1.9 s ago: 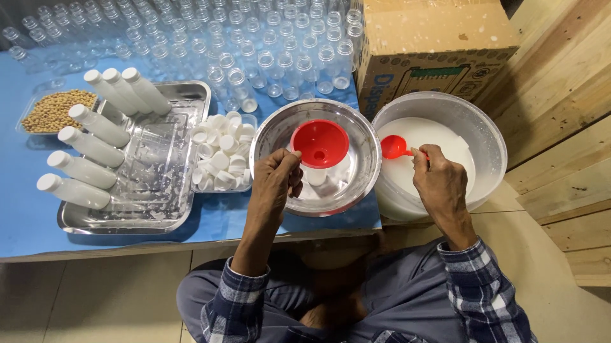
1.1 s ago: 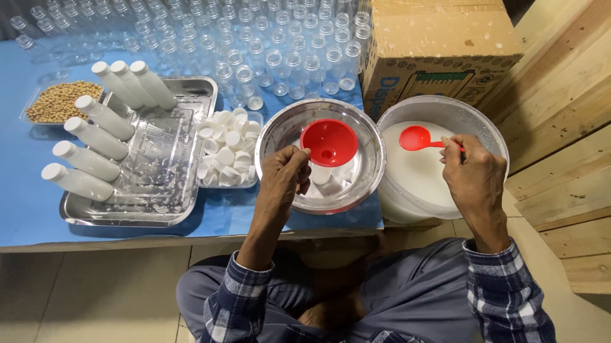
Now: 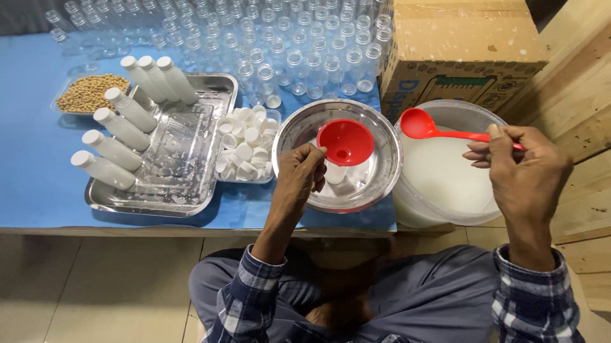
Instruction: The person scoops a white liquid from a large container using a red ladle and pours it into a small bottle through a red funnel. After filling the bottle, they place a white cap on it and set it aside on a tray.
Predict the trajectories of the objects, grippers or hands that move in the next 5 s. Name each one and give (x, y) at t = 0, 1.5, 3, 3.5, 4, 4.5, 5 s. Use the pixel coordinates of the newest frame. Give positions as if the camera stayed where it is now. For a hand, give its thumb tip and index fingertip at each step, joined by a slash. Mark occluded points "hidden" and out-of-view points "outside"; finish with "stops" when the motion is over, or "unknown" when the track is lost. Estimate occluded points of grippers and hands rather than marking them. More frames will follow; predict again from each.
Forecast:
red ladle: (447, 133) (437, 146) (444, 134) (367, 145) (435, 152) (425, 158) (439, 146)
right hand: (494, 126)/(485, 134) (457, 150)/(458, 147) (485, 137)/(477, 138) (409, 180)/(385, 167) (449, 160)/(451, 154) (431, 162)/(437, 161) (472, 147)/(466, 146)

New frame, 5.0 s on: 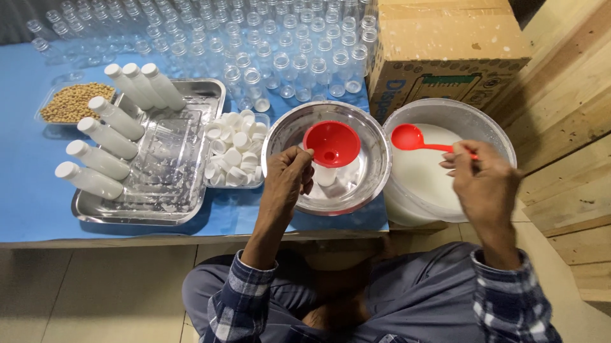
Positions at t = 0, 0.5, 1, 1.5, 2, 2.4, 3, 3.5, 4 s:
red ladle: (427, 146) (351, 143) (410, 142) (417, 160) (418, 161) (425, 156) (338, 145) (338, 147) (325, 133)
red funnel: (331, 144) (324, 149) (327, 145) (330, 144) (331, 144) (329, 145) (322, 151) (325, 137) (310, 131)
left hand: (313, 153)/(300, 171) (313, 152)/(302, 170) (311, 151)/(303, 171) (313, 150)/(308, 167) (312, 151)/(308, 168) (311, 151)/(307, 169) (311, 151)/(309, 173) (310, 140)/(308, 166) (301, 125)/(301, 136)
right hand: (459, 146)/(454, 145) (389, 177)/(385, 156) (440, 156)/(441, 147) (426, 163)/(431, 162) (424, 164)/(430, 163) (439, 158)/(443, 157) (383, 182)/(379, 166) (393, 176)/(393, 161) (362, 137)/(366, 130)

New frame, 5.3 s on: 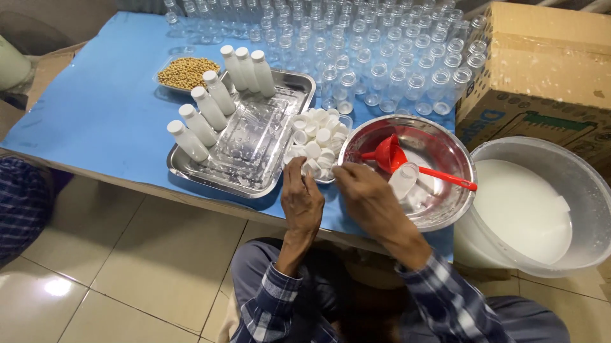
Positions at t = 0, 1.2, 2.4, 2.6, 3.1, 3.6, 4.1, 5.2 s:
white bottle cap: hidden hidden (340, 159) (395, 153) (419, 163) (413, 167) (410, 168) (405, 170)
left hand: (306, 173)/(306, 157) (317, 176)/(307, 159) (338, 165)/(336, 158) (365, 168)/(369, 157) (417, 183)/(409, 161) (423, 179)/(416, 163) (414, 181)/(413, 165) (420, 187)/(416, 170)
right hand: (339, 178)/(334, 171) (324, 174)/(313, 162) (337, 170)/(332, 149) (392, 163)/(389, 141) (414, 174)/(410, 158) (407, 178)/(403, 162) (406, 180)/(401, 166) (409, 180)/(405, 167)

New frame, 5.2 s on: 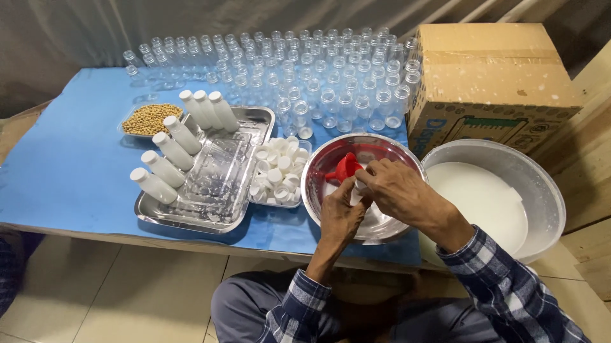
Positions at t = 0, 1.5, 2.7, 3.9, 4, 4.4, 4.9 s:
small plastic bottle: (357, 193) (356, 199) (366, 193) (252, 122) (253, 123) (245, 119) (246, 118)
white bottle cap: (361, 181) hidden (368, 179) hidden hidden (234, 99) (232, 103)
left hand: (373, 195)/(367, 180) (361, 191)/(362, 189) (368, 194)/(367, 177) (242, 137)/(239, 131) (243, 139)/(241, 135) (239, 149)/(240, 139) (241, 154)/(241, 140)
right hand: (366, 190)/(360, 178) (354, 186)/(372, 183) (362, 191)/(369, 173) (239, 113)/(245, 100) (239, 112)/(247, 100) (227, 103)/(240, 99) (234, 118)/(242, 105)

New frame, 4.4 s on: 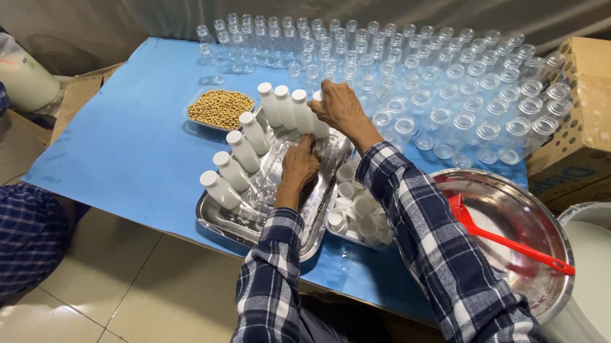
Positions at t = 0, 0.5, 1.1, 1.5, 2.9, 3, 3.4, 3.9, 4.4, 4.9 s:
red funnel: (455, 210) (455, 210) (455, 210) (455, 210) (455, 210) (455, 210) (455, 210) (477, 228) (468, 219) (468, 208)
small clear plastic bottle: hidden hidden hidden hidden (498, 153) (493, 151) (490, 147) (566, 204) (528, 271) (511, 267)
left hand: (312, 153)/(314, 141) (313, 158)/(315, 142) (313, 153)/(313, 138) (306, 156)/(303, 149) (470, 176)/(478, 160) (467, 177)/(477, 161) (466, 174)/(477, 160) (490, 207)/(462, 203) (470, 221)/(450, 218) (467, 214)/(451, 213)
right hand: (314, 102)/(327, 98) (316, 119)/(326, 104) (323, 124)/(333, 104) (385, 142)/(386, 136) (485, 155)/(492, 127) (481, 152)/(488, 128) (484, 149)/(490, 130) (564, 202)/(581, 177) (520, 262)/(534, 236) (509, 258)/(518, 234)

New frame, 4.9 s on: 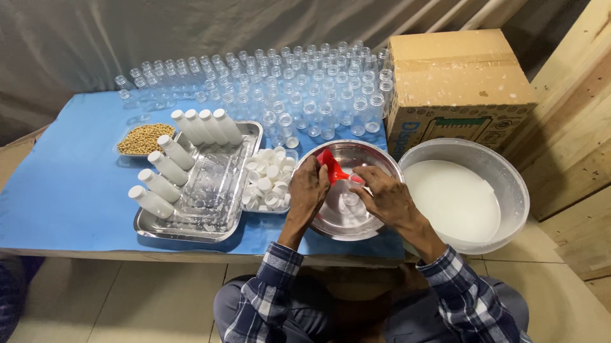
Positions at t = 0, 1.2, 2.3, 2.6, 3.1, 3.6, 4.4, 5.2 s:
red ladle: (347, 176) (367, 160) (392, 185) (398, 190) (382, 213) (363, 215) (465, 187) (439, 186)
red funnel: (327, 164) (325, 161) (350, 158) (353, 162) stops
left hand: (324, 167)/(318, 171) (317, 164)/(314, 172) (331, 160)/(330, 169) (334, 164)/(333, 173) (335, 166)/(332, 176) (337, 167)/(335, 178) (338, 171)/(339, 176) (340, 169)/(340, 179)
right hand: (353, 189)/(352, 170) (388, 182)/(401, 183) (411, 203)/(415, 207) (421, 209)/(420, 214) (404, 249)/(405, 236) (382, 245)/(383, 232) (485, 204)/(485, 204) (448, 192)/(454, 196)

